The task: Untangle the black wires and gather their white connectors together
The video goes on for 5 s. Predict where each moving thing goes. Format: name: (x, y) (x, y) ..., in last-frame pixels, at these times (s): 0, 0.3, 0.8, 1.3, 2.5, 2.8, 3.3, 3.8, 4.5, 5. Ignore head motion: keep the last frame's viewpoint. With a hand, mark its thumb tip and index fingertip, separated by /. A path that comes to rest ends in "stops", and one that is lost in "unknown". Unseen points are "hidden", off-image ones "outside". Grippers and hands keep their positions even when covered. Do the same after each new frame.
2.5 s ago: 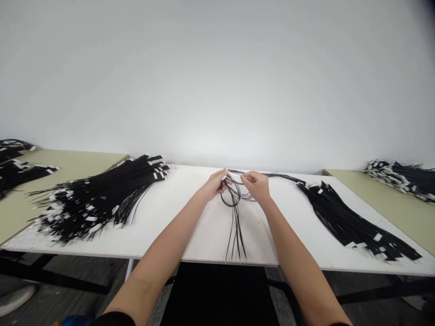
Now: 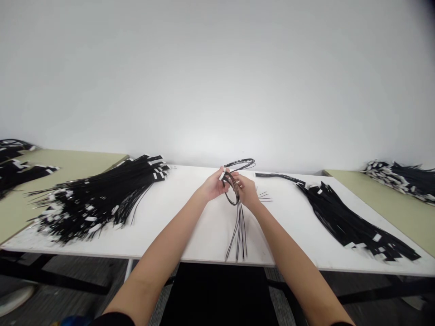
right hand: (229, 180)/(229, 181) (228, 184)/(227, 184) (226, 187)/(227, 187) (225, 188)/(229, 188) (246, 173)/(243, 169) (250, 161)/(245, 164) (245, 161)/(244, 162) (240, 175)/(241, 176) (240, 173)/(240, 175) (239, 174)/(237, 174)

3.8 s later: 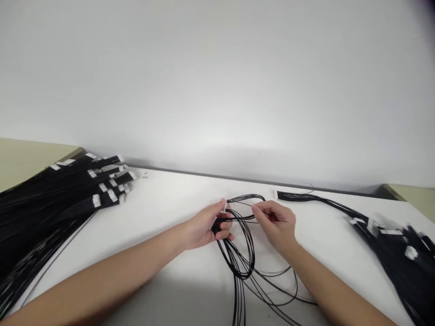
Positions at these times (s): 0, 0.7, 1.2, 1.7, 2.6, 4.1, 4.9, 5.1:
looped black wire bundle with white connectors: (241, 237) (244, 240) (244, 239) (245, 244) (246, 228) (244, 232) (244, 230) (246, 233)
left hand: (227, 198)/(229, 213) (231, 199)/(231, 214) (230, 198)/(231, 213) (233, 201)/(236, 218) (228, 196)/(232, 209) stops
right hand: (254, 212)/(256, 215) (254, 209)/(253, 213) (252, 212)/(249, 212) (250, 214)/(245, 211) (251, 213)/(251, 212) (268, 200)/(263, 201) (273, 191)/(273, 196) (254, 207)/(255, 215)

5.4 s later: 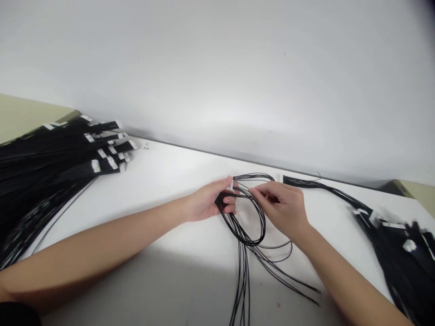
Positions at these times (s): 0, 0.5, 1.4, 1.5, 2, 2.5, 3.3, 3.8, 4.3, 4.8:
looped black wire bundle with white connectors: (247, 213) (248, 214) (249, 218) (249, 218) (249, 205) stops
left hand: (234, 175)/(237, 189) (235, 177)/(239, 192) (237, 181)/(239, 196) (236, 182)/(239, 197) (229, 173)/(234, 187) (229, 174)/(236, 190) (227, 174)/(236, 186) (229, 176)/(238, 191) (230, 176)/(237, 189) (231, 174)/(237, 186)
right hand: (255, 190)/(255, 198) (250, 189)/(254, 201) (251, 190)/(250, 194) (251, 190)/(250, 194) (254, 182)/(266, 171) (249, 187)/(250, 182) (235, 207)/(233, 205) (237, 204)/(236, 210) (245, 204)/(241, 212) (247, 213)/(245, 211)

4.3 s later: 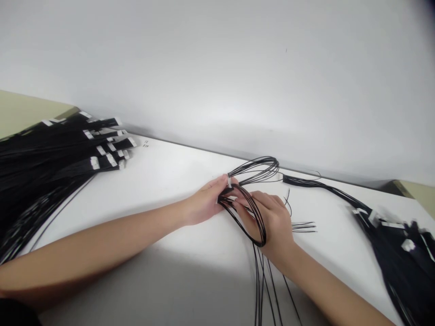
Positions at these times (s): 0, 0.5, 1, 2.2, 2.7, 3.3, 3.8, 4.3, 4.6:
looped black wire bundle with white connectors: (248, 208) (250, 206) (251, 209) (253, 210) (249, 205) (252, 211) (251, 210) (251, 219) (252, 221)
left hand: (230, 174)/(237, 187) (231, 172)/(237, 184) (231, 173)/(238, 190) (232, 174)/(238, 189) (230, 172)/(235, 187) (233, 175)/(238, 190) (234, 175)/(237, 190) (238, 182)/(241, 197) (238, 184)/(243, 201)
right hand: (245, 203)/(241, 210) (248, 212)/(245, 210) (296, 191)/(288, 196) (330, 210)/(317, 197) (341, 215)/(324, 201) (368, 167)/(347, 166) (324, 168)/(318, 167) (265, 199)/(258, 204) (263, 198)/(256, 203)

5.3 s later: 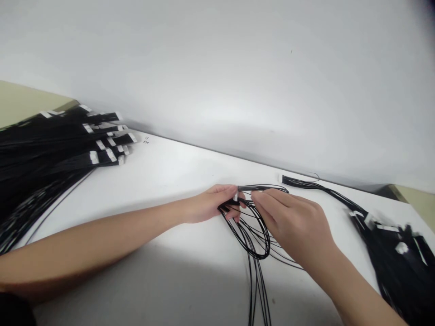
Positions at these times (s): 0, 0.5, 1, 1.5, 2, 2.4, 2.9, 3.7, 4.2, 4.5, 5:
looped black wire bundle with white connectors: (251, 224) (250, 225) (251, 214) (254, 218) (249, 210) (248, 210) (250, 207) (252, 210) (252, 212) (254, 215) (253, 219)
left hand: (241, 186)/(245, 204) (242, 186)/(244, 203) (235, 176)/(239, 193) (237, 178)/(242, 198) (233, 174)/(238, 188) (233, 173)/(238, 188) (233, 173)/(239, 187) (235, 174)/(239, 190) (235, 176)/(240, 191) (237, 179)/(243, 194) (240, 184)/(246, 202)
right hand: (266, 199)/(257, 203) (260, 199)/(258, 207) (256, 210)/(259, 193) (261, 196)/(265, 189) (248, 211)/(261, 222) (249, 215)/(257, 228) (255, 212)/(256, 218) (344, 156)/(332, 160) (315, 170)/(314, 170) (268, 200)/(273, 208) (260, 203)/(266, 216)

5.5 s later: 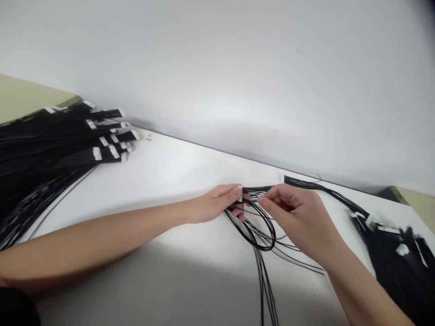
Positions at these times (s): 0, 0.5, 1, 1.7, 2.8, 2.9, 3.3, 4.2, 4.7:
looped black wire bundle with white connectors: (257, 220) (256, 221) (256, 222) (255, 210) (248, 200) (249, 198) (252, 205) (245, 207) (253, 210)
left hand: (244, 187)/(247, 205) (244, 187)/(248, 205) (245, 187)/(248, 206) (237, 173)/(241, 190) (230, 167)/(234, 182) (229, 167)/(234, 181) (232, 174)/(238, 185) (232, 166)/(235, 183) (239, 177)/(239, 196)
right hand: (260, 201)/(264, 212) (263, 201)/(262, 211) (265, 202)/(260, 210) (273, 204)/(273, 201) (253, 194)/(278, 174) (257, 192)/(283, 178) (241, 198)/(239, 198) (232, 212)/(225, 214) (235, 205)/(232, 211)

